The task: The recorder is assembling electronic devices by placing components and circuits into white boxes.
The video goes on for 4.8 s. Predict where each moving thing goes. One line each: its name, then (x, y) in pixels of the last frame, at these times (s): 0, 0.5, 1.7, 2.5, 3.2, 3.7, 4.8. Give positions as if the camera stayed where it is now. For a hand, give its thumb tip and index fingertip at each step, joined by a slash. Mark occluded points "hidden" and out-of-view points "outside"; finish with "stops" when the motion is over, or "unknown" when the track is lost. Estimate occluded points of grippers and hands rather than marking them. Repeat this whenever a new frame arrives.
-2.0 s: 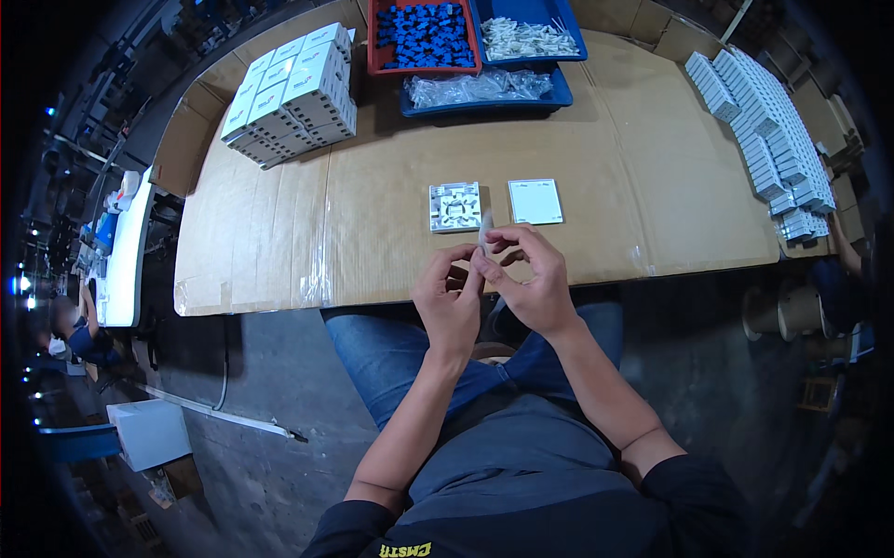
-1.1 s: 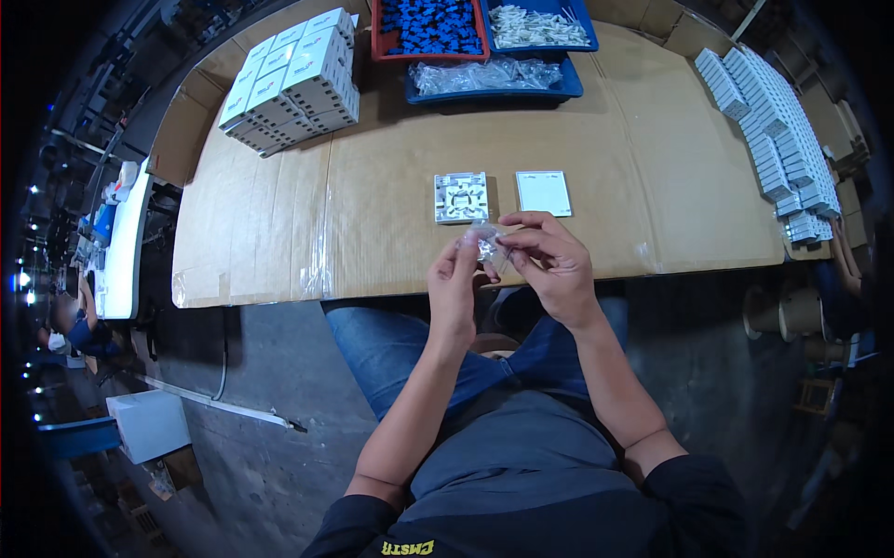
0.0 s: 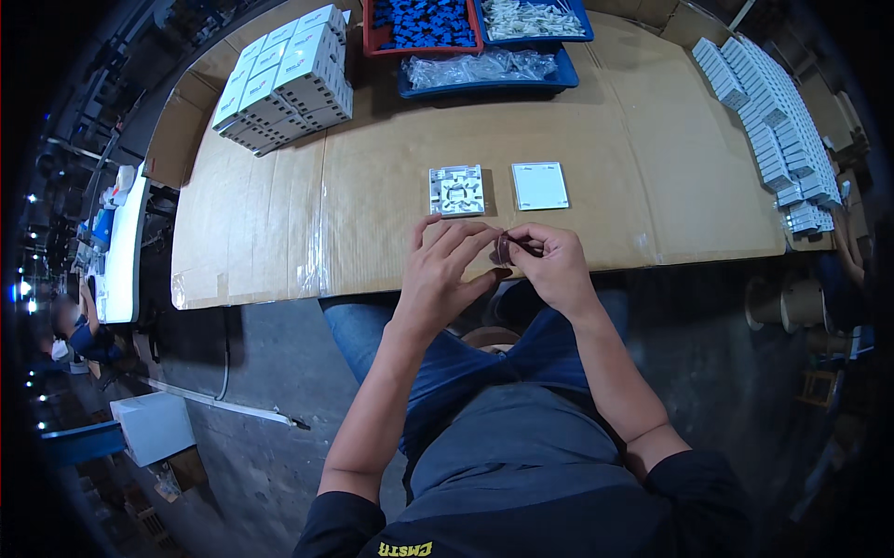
small clear plastic bag: (501, 250) (499, 271) (483, 244) (493, 246) (488, 244) (493, 251) (485, 243)
small metal screw: hidden hidden hidden hidden (502, 195) (490, 242) hidden
left hand: (491, 275)/(497, 235) (489, 262)/(504, 259) (469, 215)/(500, 237) (482, 218)/(512, 243) (472, 214)/(510, 232) (480, 224)/(508, 241) (472, 219)/(514, 227)
right hand: (507, 245)/(499, 240) (513, 246)/(494, 242) (549, 47)/(551, 46) (556, 5)/(562, 2) (507, 184)/(506, 183) (498, 236)/(503, 242) (535, 129)/(526, 130)

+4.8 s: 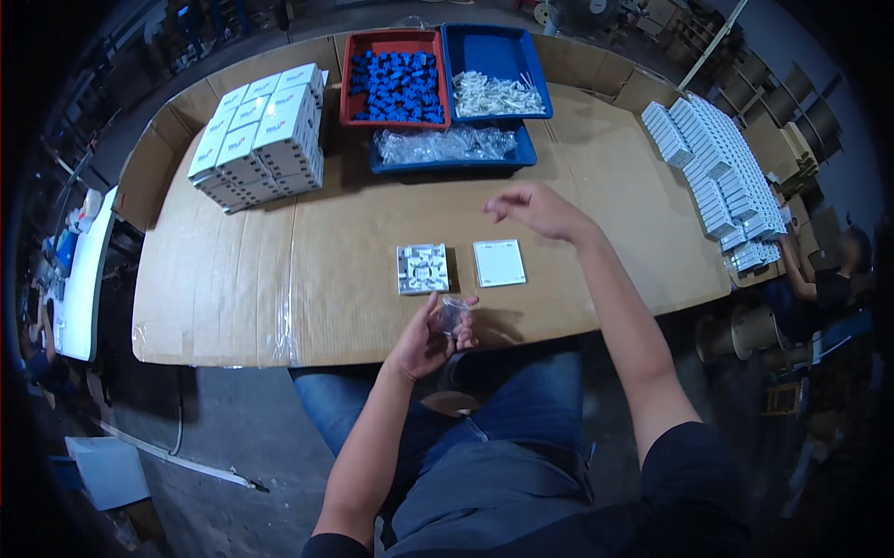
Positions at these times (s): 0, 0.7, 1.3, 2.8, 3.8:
white wall anchor: hidden hidden (520, 97) (450, 304) hidden
right hand: (496, 208)/(487, 208) (521, 98)/(522, 96) (516, 99)/(516, 95) (463, 311)/(462, 314) (453, 301)/(445, 304)

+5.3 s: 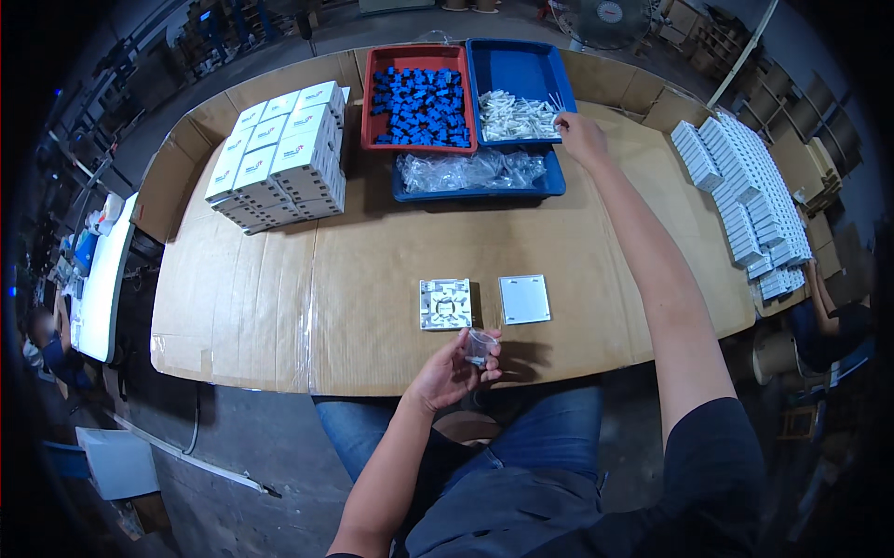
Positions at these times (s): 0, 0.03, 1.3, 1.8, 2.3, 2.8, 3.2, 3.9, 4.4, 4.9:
white wall anchor: hidden hidden (550, 110) (494, 321) (482, 347) hidden hidden hidden hidden hidden
right hand: (562, 126)/(558, 123) (560, 125)/(557, 122) (561, 116)/(554, 109) (502, 318)/(498, 312) (494, 341)/(485, 335) (478, 351)/(471, 357) (471, 345)/(462, 343) (508, 237)/(500, 241) (564, 107)/(562, 104) (562, 112)/(558, 106)

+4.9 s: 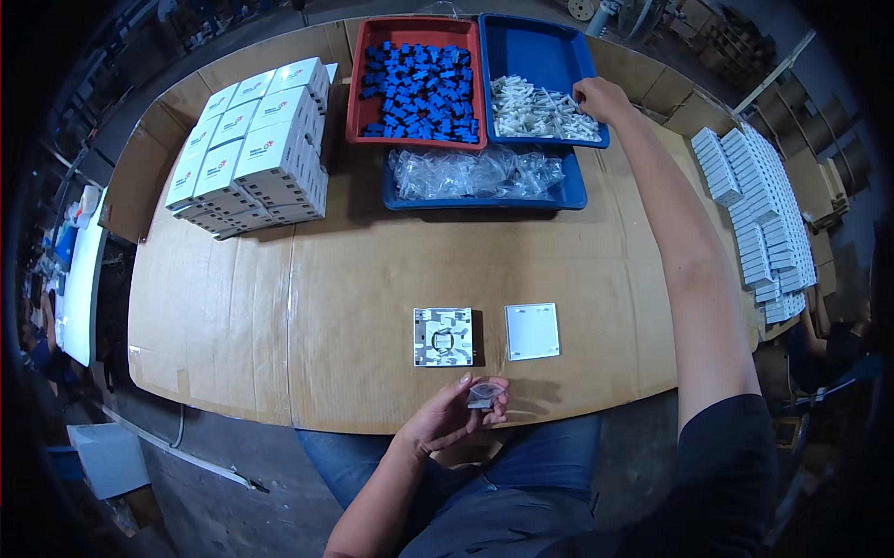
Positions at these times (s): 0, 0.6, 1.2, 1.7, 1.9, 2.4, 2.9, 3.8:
small clear plastic bag: (483, 396) (482, 391) (480, 374) (483, 389) (484, 390) (487, 397) (481, 396) (482, 382)
thin splice sleeve: hidden (582, 99) (567, 236) (486, 385) (484, 387) hidden hidden hidden
left hand: (465, 373)/(505, 385) (466, 369)/(507, 378) (457, 353)/(500, 361) (463, 368)/(502, 373) (466, 370)/(503, 372) (474, 378)/(504, 381) (467, 376)/(498, 370) (460, 363)/(498, 365)
right hand: (584, 107)/(580, 99) (579, 92)/(589, 88) (577, 241)/(574, 228) (500, 386)/(495, 377) (501, 384)/(495, 377) (499, 396)/(493, 392) (489, 388)/(477, 380) (511, 283)/(499, 282)

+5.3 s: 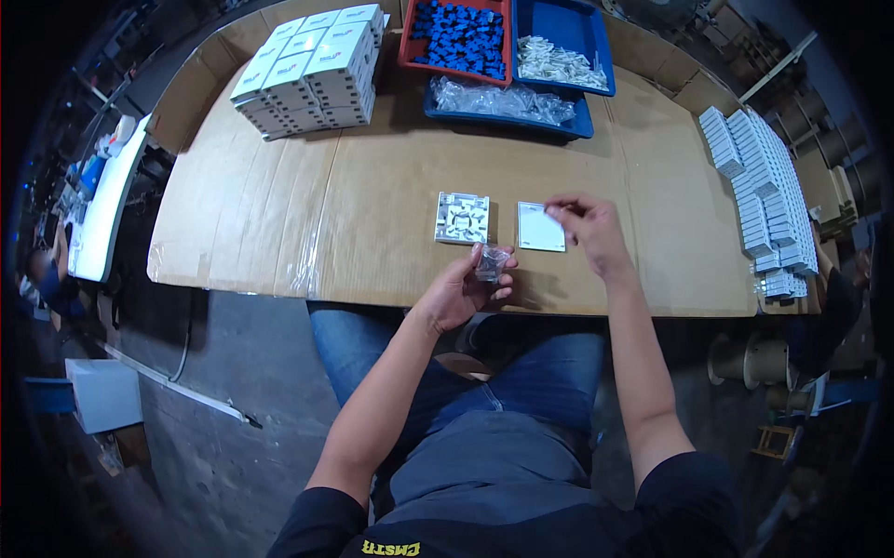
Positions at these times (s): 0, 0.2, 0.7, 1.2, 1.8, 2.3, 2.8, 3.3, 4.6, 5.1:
small clear plastic bag: (490, 265) (490, 266) (493, 273) (502, 272) (513, 281) (506, 282) (506, 285) (506, 287) (494, 291) (493, 280)
thin splice sleeve: (545, 213) (514, 249) (494, 263) hidden hidden hidden hidden hidden hidden hidden
left hand: (472, 243)/(506, 251) (474, 244)/(506, 254) (483, 250)/(509, 260) (501, 269)/(517, 275) (494, 270)/(497, 266) (490, 268)/(488, 263) (495, 274)/(493, 267) (499, 279)/(496, 269) (480, 273)/(499, 283) (480, 272)/(480, 270)
right hand: (555, 208)/(550, 203) (534, 246)/(531, 238) (504, 259)/(504, 257) (517, 272)/(515, 263) (524, 269)/(524, 249) (519, 267)/(516, 263) (517, 273)/(513, 266) (514, 276)/(510, 270) (515, 285)/(513, 277) (510, 288)/(508, 281)

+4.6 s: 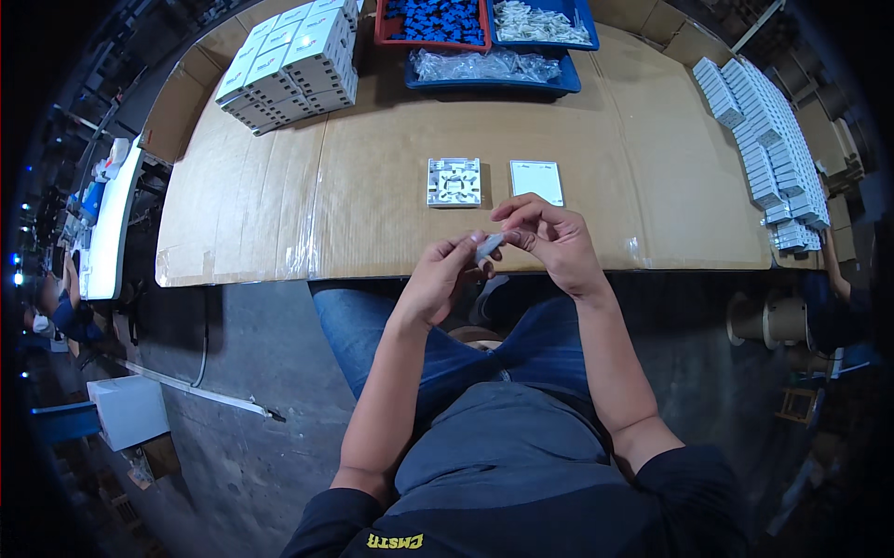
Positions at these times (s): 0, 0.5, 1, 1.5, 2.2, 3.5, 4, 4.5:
small clear plastic bag: (489, 247) (487, 236) (484, 232) (492, 232) (475, 225) (456, 187) stops
left hand: (474, 230)/(495, 240) (473, 228)/(473, 227) (481, 240)/(474, 225) (484, 247)/(471, 215) (460, 237)/(457, 225) (444, 182)/(442, 172) (440, 216)/(446, 190) (441, 224)/(446, 195)
right hand: (509, 236)/(506, 229) (505, 242)/(503, 235) (500, 241)/(498, 222) (498, 244)/(495, 214) (493, 240)/(483, 217) (473, 176)/(469, 170) (476, 186)/(476, 186) (483, 196)/(481, 194)

